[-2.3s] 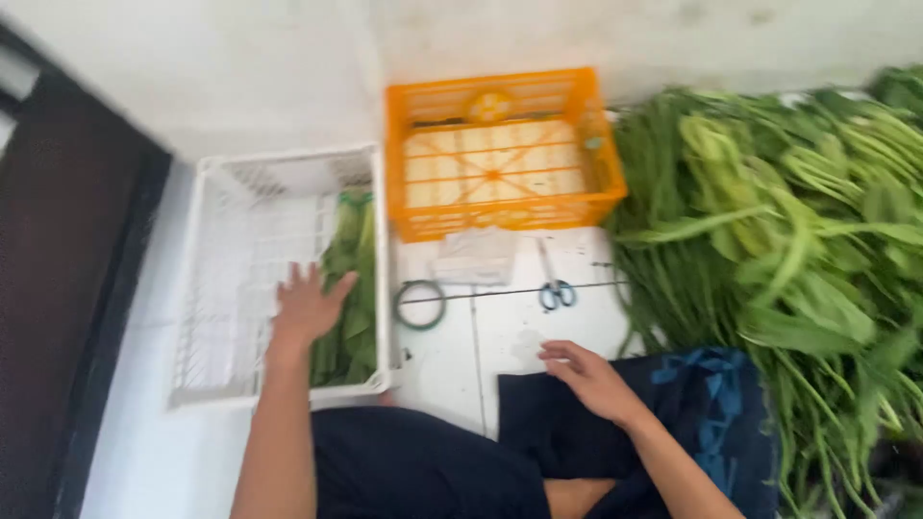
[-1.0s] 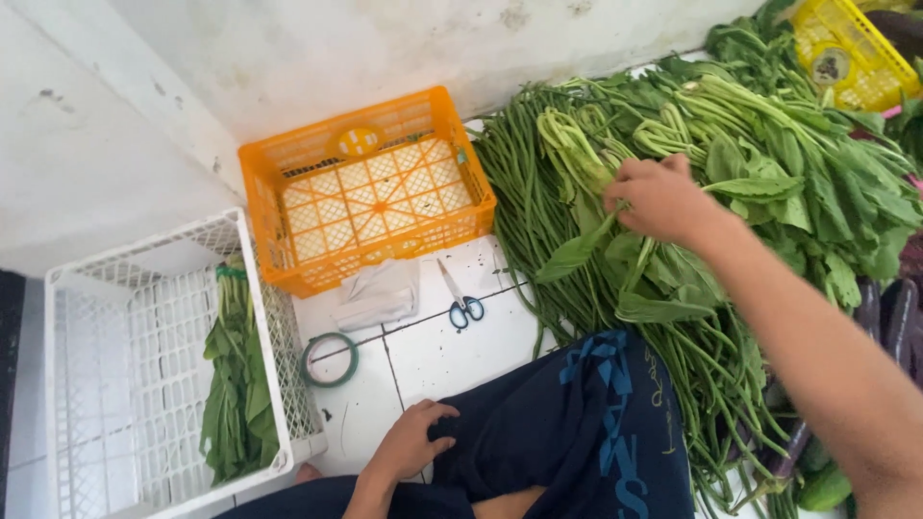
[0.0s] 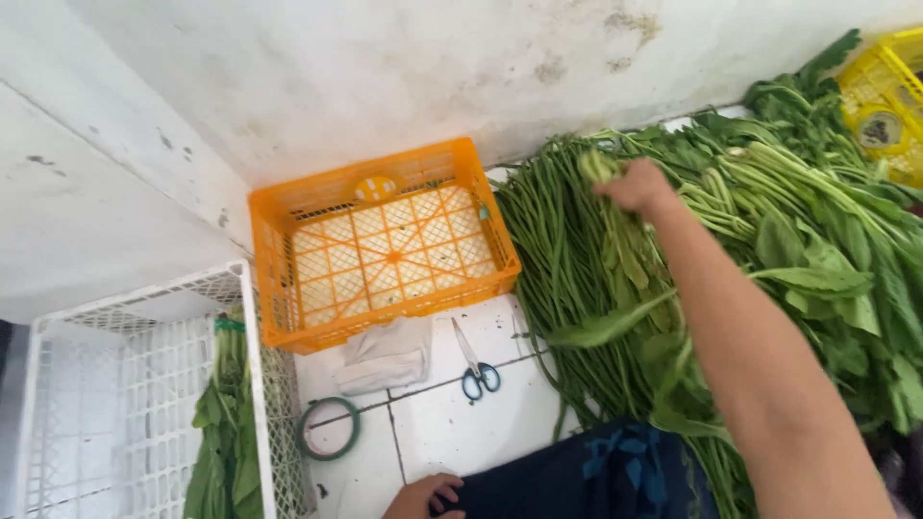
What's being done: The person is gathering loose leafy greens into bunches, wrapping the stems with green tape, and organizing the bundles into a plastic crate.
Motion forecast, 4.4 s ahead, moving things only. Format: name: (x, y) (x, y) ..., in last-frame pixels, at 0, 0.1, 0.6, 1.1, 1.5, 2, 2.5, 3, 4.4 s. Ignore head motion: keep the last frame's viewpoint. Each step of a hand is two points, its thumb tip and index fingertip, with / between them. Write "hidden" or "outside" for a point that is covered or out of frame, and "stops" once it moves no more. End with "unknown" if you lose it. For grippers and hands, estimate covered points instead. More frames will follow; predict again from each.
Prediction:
bunch of leafy greens: (642, 267) (654, 259) (748, 246) outside outside (384, 508) outside outside outside
single leafy green stalk: (675, 368) (681, 340) (695, 335) (708, 331) stops
left hand: (461, 516)/(459, 486) (456, 518)/(456, 488) outside/(455, 489) outside/(449, 483) (367, 508)/(368, 464) outside/(333, 492) outside/(412, 448) (420, 464)/(417, 432) (398, 427)/(409, 414)
right hand: (600, 190)/(619, 178) (621, 171)/(640, 152) unknown

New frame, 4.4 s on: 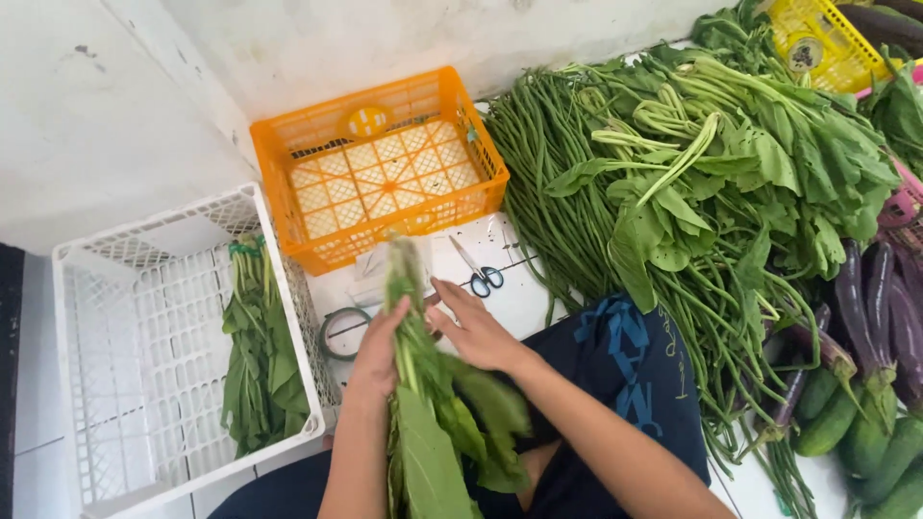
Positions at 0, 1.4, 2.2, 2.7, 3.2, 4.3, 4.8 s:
bunch of leafy greens: (430, 396) (412, 379) (421, 381) (387, 353) (391, 362) (503, 265) (496, 291)
single leafy green stalk: (656, 187) (849, 138) (420, 341) (555, 316) (378, 372) hidden hidden
left hand: (402, 296)/(409, 295) (355, 300)/(371, 280) (341, 299)/(346, 286) (320, 299)/(316, 278) (321, 319)/(319, 286) (411, 363)/(412, 337) (399, 371)/(398, 360)
right hand: (428, 306)/(436, 277) outside (407, 286)/(393, 290) (566, 291)/(525, 250) (328, 336)/(354, 273) (477, 326)/(444, 318) (471, 343)/(448, 321)

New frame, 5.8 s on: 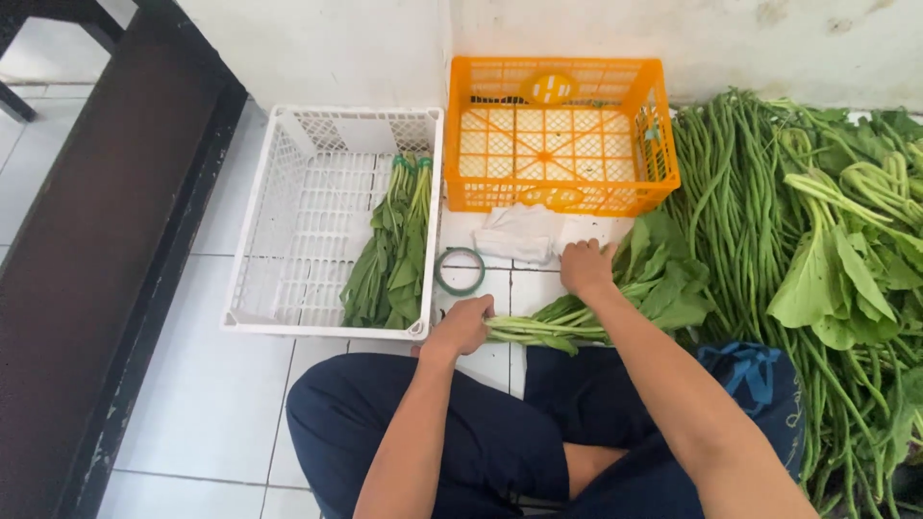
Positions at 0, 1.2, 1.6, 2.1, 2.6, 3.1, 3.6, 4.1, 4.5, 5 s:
bunch of leafy greens: (606, 300) (607, 329) (624, 339) (645, 334) (621, 321) stops
green tape roll: (460, 270) (460, 270) (460, 270) (460, 270) (460, 270) (460, 270) (507, 285) (560, 310) (562, 322) (553, 314)
left hand: (487, 324)/(490, 316) (484, 308)/(485, 301) (487, 331)/(488, 321) (490, 333)/(493, 322) (488, 329)/(490, 315) (477, 297)/(480, 300) (485, 288)/(489, 261) (556, 354)/(553, 338) (571, 354)/(562, 348) (569, 352)/(556, 346)
right hand: (572, 260)/(575, 263) (521, 326)/(519, 318) (548, 338)/(538, 321) (575, 333)/(558, 312) (558, 346)/(552, 314) (495, 295)/(487, 286) (518, 292)/(507, 280) (569, 342)/(580, 272) (559, 360)/(580, 299) (570, 336)/(574, 317)

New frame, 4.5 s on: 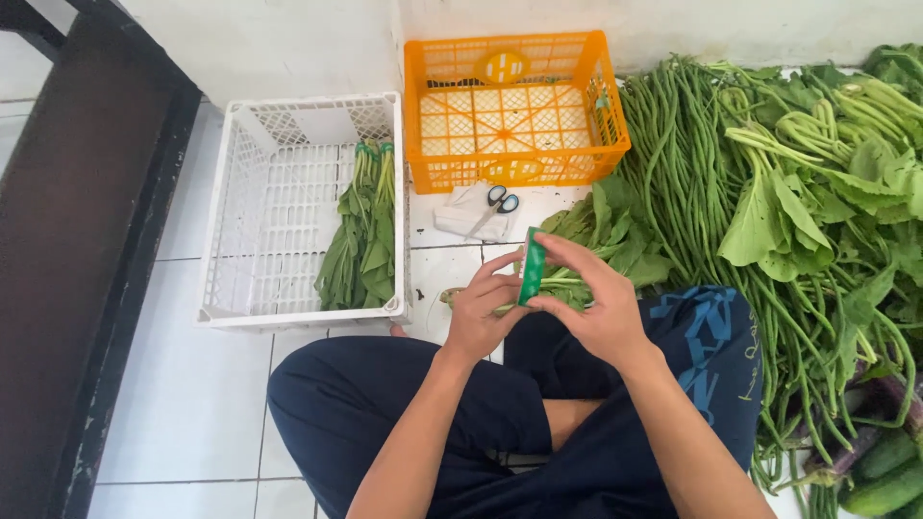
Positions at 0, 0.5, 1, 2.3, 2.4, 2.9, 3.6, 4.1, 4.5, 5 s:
left hand: (540, 297)/(532, 293) (538, 297)/(526, 293) (532, 289)/(528, 282) (536, 295)/(526, 282) (535, 296)/(525, 281) (536, 299)/(521, 283) (532, 304)/(525, 257) (536, 305)/(541, 283) (539, 307)/(547, 292) (540, 306)/(547, 293)
right hand: (528, 298)/(541, 237) (537, 279)/(538, 257) (534, 289)/(537, 286) (548, 285)/(560, 236) (537, 291)/(546, 248) (526, 296)/(547, 227) (541, 293)/(540, 254) (540, 286)/(552, 239) (545, 304)/(547, 235) (548, 298)/(555, 279)

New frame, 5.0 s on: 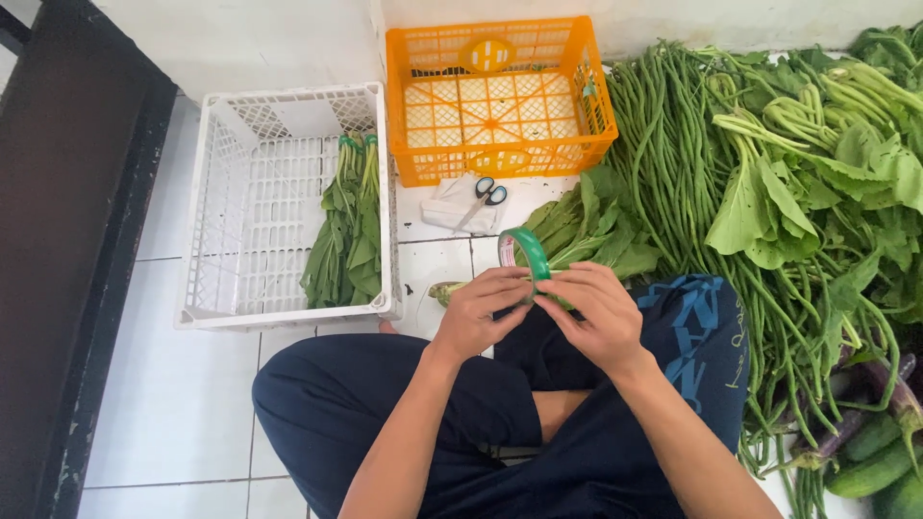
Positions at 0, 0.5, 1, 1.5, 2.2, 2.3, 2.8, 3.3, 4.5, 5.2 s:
green tape roll: (524, 262) (531, 263) (518, 281) (528, 277) (522, 265) (524, 265) (497, 306) (488, 287) (504, 293) (502, 288)
left hand: (530, 301)/(537, 287) (505, 279)/(512, 259) (493, 270)/(475, 264) (504, 275)/(493, 249) (496, 273)/(498, 251) (501, 277)/(498, 249) (492, 280)/(503, 268) (480, 266)/(487, 265) (492, 266)/(489, 244) (484, 265)/(485, 240)
right hand: (538, 292)/(544, 274) (547, 292)/(562, 246) (530, 305)/(539, 271) (542, 290)/(557, 276) (515, 299)/(547, 251) (516, 299)/(548, 248) (510, 292)/(503, 273) (510, 280)/(500, 274) (502, 345)/(513, 291) (501, 334)/(498, 260)

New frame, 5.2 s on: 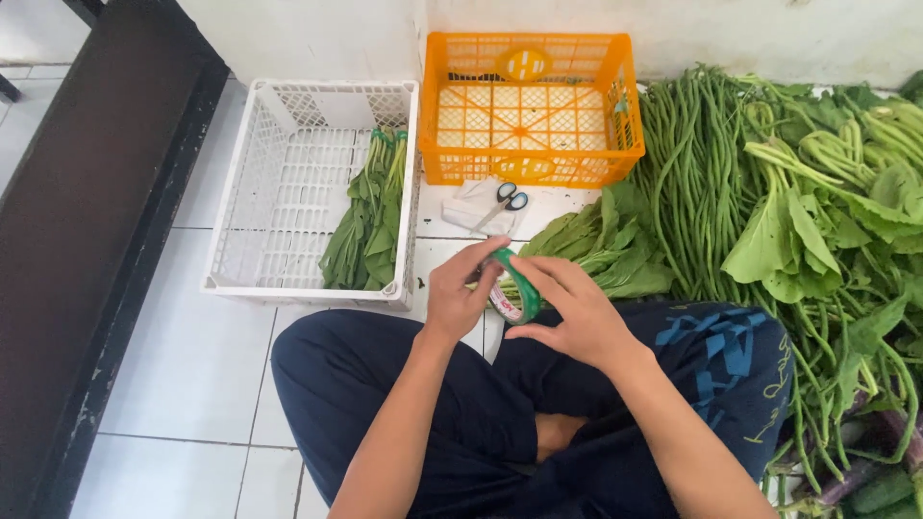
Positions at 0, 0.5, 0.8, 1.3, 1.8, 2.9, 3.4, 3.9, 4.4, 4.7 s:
green tape roll: (512, 284) (506, 268) (501, 261) (520, 250) (528, 261) (511, 255) stops
left hand: (497, 261)/(501, 237) (488, 248)/(491, 245) (486, 246)/(490, 248) (504, 259)/(494, 247) (541, 282)/(548, 276) (541, 281)/(535, 268) (538, 285)/(535, 274) stops
right hand: (506, 329)/(511, 256) (517, 287)/(522, 252) (504, 295)/(515, 243) (549, 249)/(546, 226) (552, 261)/(539, 244) (536, 274)/(537, 275) (534, 273)/(535, 276) (535, 277)/(535, 278) (535, 278)/(537, 279) (540, 273)/(544, 266)

